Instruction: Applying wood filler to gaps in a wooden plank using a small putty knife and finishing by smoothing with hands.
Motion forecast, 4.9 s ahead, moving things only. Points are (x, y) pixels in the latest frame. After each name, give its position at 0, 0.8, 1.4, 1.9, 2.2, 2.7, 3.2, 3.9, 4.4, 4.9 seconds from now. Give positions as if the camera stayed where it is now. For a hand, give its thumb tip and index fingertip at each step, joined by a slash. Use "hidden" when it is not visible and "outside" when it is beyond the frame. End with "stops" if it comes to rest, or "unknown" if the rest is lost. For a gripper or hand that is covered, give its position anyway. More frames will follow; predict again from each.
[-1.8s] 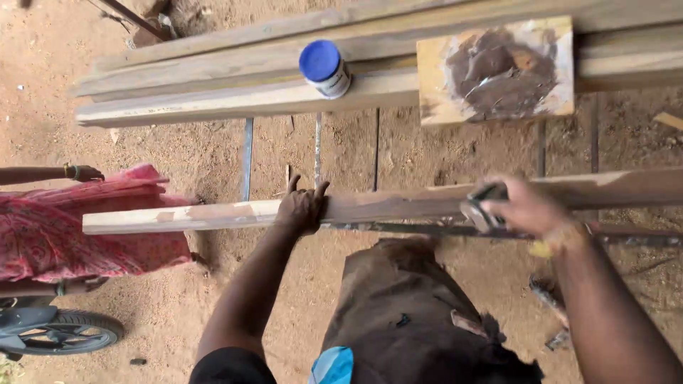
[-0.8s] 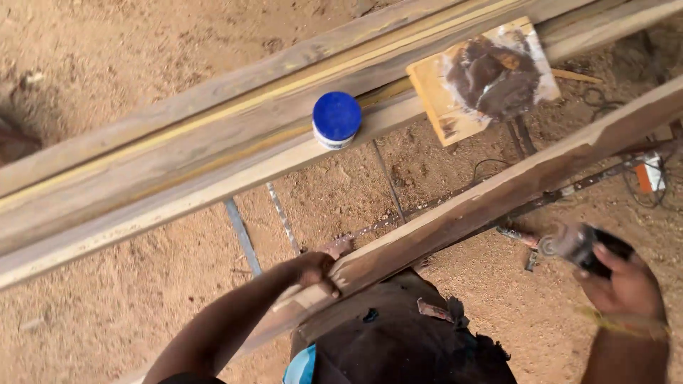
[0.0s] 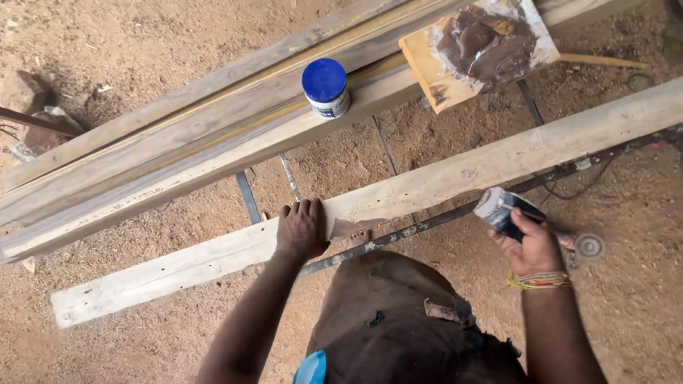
long pale wooden plank with filler patches: (400, 196) (393, 195) (387, 192) (385, 201) (387, 202) (415, 196) (415, 196) (415, 196) (370, 204) (391, 199)
small flat putty knife: (508, 212) (437, 194) (356, 209) (411, 206) (431, 208) (476, 47) (496, 56) (420, 180) (423, 192) (498, 169)
left hand: (326, 242)/(313, 205) (331, 243)/(315, 194) (326, 243)/(312, 194) (322, 239)/(309, 194) (326, 240)/(310, 193) (438, 93)/(439, 104) (435, 87)/(441, 98) (331, 173)/(326, 167) (290, 215)/(283, 204) (292, 212)/(284, 207)
right hand: (517, 210)/(513, 200) (442, 204)/(441, 200) (369, 223)/(372, 219) (422, 212)/(407, 207) (446, 211)/(434, 203) (491, 48)/(468, 48) (511, 61)/(487, 65) (432, 181)/(415, 173) (443, 194)/(420, 188) (518, 173)/(494, 164)

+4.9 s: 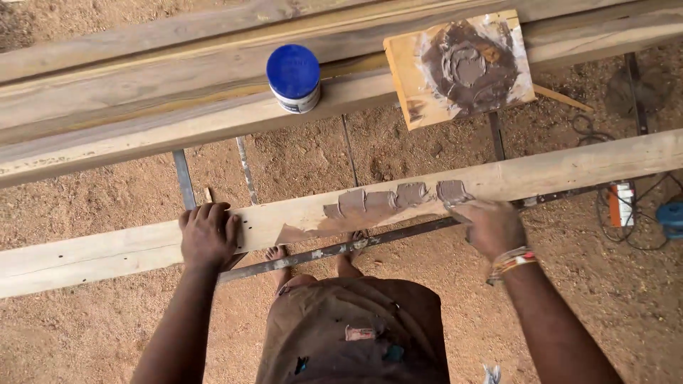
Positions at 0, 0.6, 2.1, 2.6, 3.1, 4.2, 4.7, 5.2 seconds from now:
long pale wooden plank with filler patches: (347, 210) (336, 208) (328, 210) (325, 215) (339, 210) (296, 216) (317, 212) (305, 216)
small flat putty knife: (457, 204) (486, 187) (388, 188) (331, 225) (464, 171) (319, 214) (239, 228) (289, 228)
left hand: (234, 214)/(226, 205) (233, 210)/(226, 205) (222, 214)/(216, 209) (223, 217)/(218, 212) (224, 212)/(220, 207) (161, 240)/(159, 219) (75, 233)/(71, 222) (76, 236)/(75, 228)
right hand: (474, 212)/(454, 198) (483, 201)/(489, 198) (378, 191)/(391, 197) (344, 226)/(334, 218) (453, 181)/(461, 183) (308, 220)/(318, 223) (237, 237)/(237, 233) (284, 237)/(288, 239)

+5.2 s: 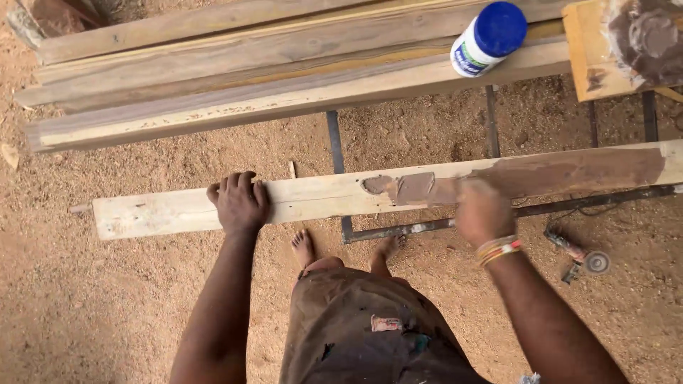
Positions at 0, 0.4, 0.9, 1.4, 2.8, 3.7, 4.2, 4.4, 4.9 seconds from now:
long pale wooden plank with filler patches: (448, 183) (406, 186) (431, 179) (428, 184) (403, 184) (415, 185) (408, 185) (401, 182) (354, 188)
small flat putty knife: (461, 189) (310, 188) (388, 176) (398, 176) (369, 192) (543, 212) (400, 227) (276, 230) (277, 215)
left hand: (259, 180)/(252, 174) (255, 180)/(250, 172) (259, 182)/(252, 174) (259, 184)/(252, 176) (256, 181)/(251, 173) (253, 180)/(251, 173) (254, 180)/(251, 172) (244, 182)/(244, 172) (107, 191)/(105, 189)
right hand: (457, 196)/(456, 199) (331, 192)/(323, 189) (388, 193)/(380, 185) (391, 186)/(399, 181) (365, 197)/(370, 197) (534, 209)/(539, 206) (389, 229)/(401, 219) (294, 232)/(287, 225) (280, 216)/(276, 210)

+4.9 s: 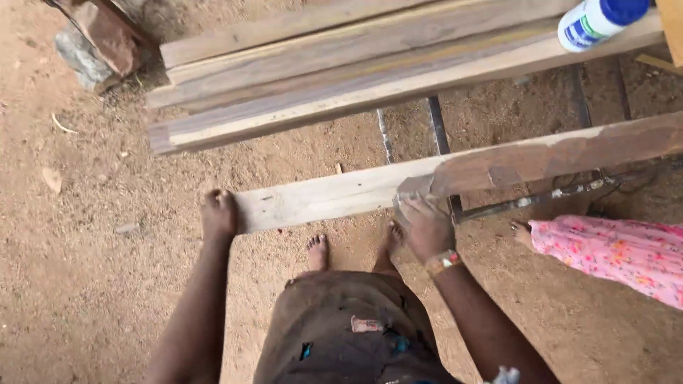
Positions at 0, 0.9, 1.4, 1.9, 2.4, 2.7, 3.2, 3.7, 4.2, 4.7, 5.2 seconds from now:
long pale wooden plank with filler patches: (470, 172) (464, 176) (461, 180) (439, 186) (425, 189) (419, 184) (411, 184) (419, 181) (425, 180) (386, 181) (385, 174)
small flat putty knife: (410, 199) (365, 195) (415, 197) (406, 200) (368, 192) (355, 194) (483, 164) (324, 214) (376, 238) (300, 205) (391, 209)
left hand: (228, 191)/(218, 190) (230, 188)/(224, 191) (226, 188)/(223, 192) (230, 188)/(226, 191) (231, 189)/(232, 192) (230, 189)/(231, 193) (231, 190)/(230, 193) (227, 190)/(224, 192) (226, 190)/(221, 193) (225, 188)/(227, 189) (225, 192)/(228, 191)
right hand: (414, 200)/(406, 196) (382, 207)/(377, 198) (424, 206)/(411, 200) (408, 201)/(404, 197) (372, 209)/(369, 205) (356, 206)/(358, 199) (469, 163)/(482, 173) (324, 221)/(324, 214) (384, 236)/(381, 233) (298, 243)/(309, 230) (401, 228)/(391, 209)

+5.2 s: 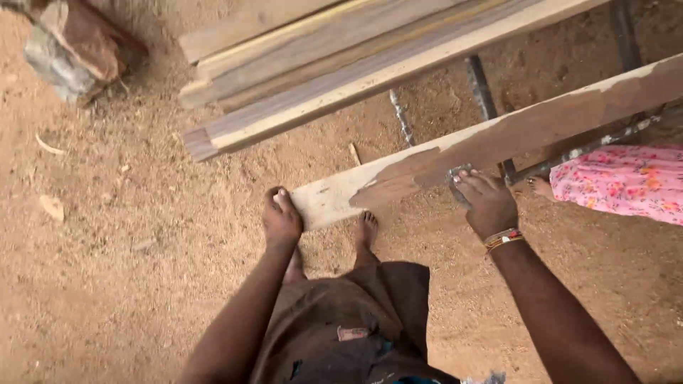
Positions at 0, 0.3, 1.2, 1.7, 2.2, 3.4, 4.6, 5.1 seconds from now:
long pale wooden plank with filler patches: (486, 144) (485, 152) (445, 164) (453, 162) stops
small flat putty knife: (461, 181) (454, 179) (357, 213) (318, 204) (379, 192) (407, 197) (268, 236) (399, 177)
left hand: (285, 190)/(283, 188) (287, 188)/(286, 188) (281, 195)/(287, 189) (237, 242)/(239, 240) (204, 305)/(205, 304) (195, 298)/(198, 294) (196, 309)/(197, 306) (197, 304)/(198, 298)
right hand: (475, 199)/(463, 181) (451, 187)/(456, 191) (369, 224)/(362, 210) (326, 216)/(318, 207) (376, 202)/(372, 192) (406, 204)/(402, 191) (287, 238)/(279, 226) (389, 197)/(393, 188)

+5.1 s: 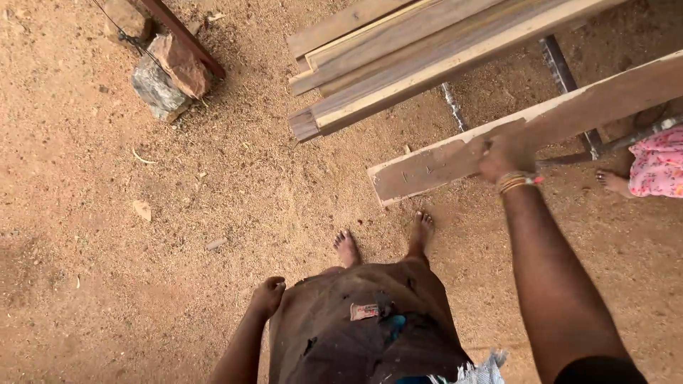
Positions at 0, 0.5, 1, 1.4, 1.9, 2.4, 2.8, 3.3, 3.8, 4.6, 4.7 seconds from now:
long pale wooden plank with filler patches: (528, 129) (528, 129) (543, 130) (558, 125) stops
small flat putty knife: (486, 147) (469, 219) (395, 230) (401, 201) (553, 142) (506, 144) (553, 129) (556, 122) (527, 110) (674, 133) outside
left hand: (284, 288)/(283, 285) (298, 255)/(296, 250) (365, 177)/(367, 170) (302, 229)/(301, 225) (300, 259)/(297, 260) (350, 240)/(344, 239) (364, 285)/(357, 284) (371, 277)/(364, 275) (355, 281)/(351, 279) (409, 251)/(400, 249) (432, 247)/(421, 245)
right hand: (477, 167)/(479, 160) (455, 215)/(447, 212) (406, 229)/(403, 217) (406, 215)/(399, 205) (550, 148)/(540, 139) (524, 145)/(510, 144) (557, 127)/(563, 127) (538, 134)/(546, 136) (496, 134)/(499, 136) (668, 139)/(662, 125) outside

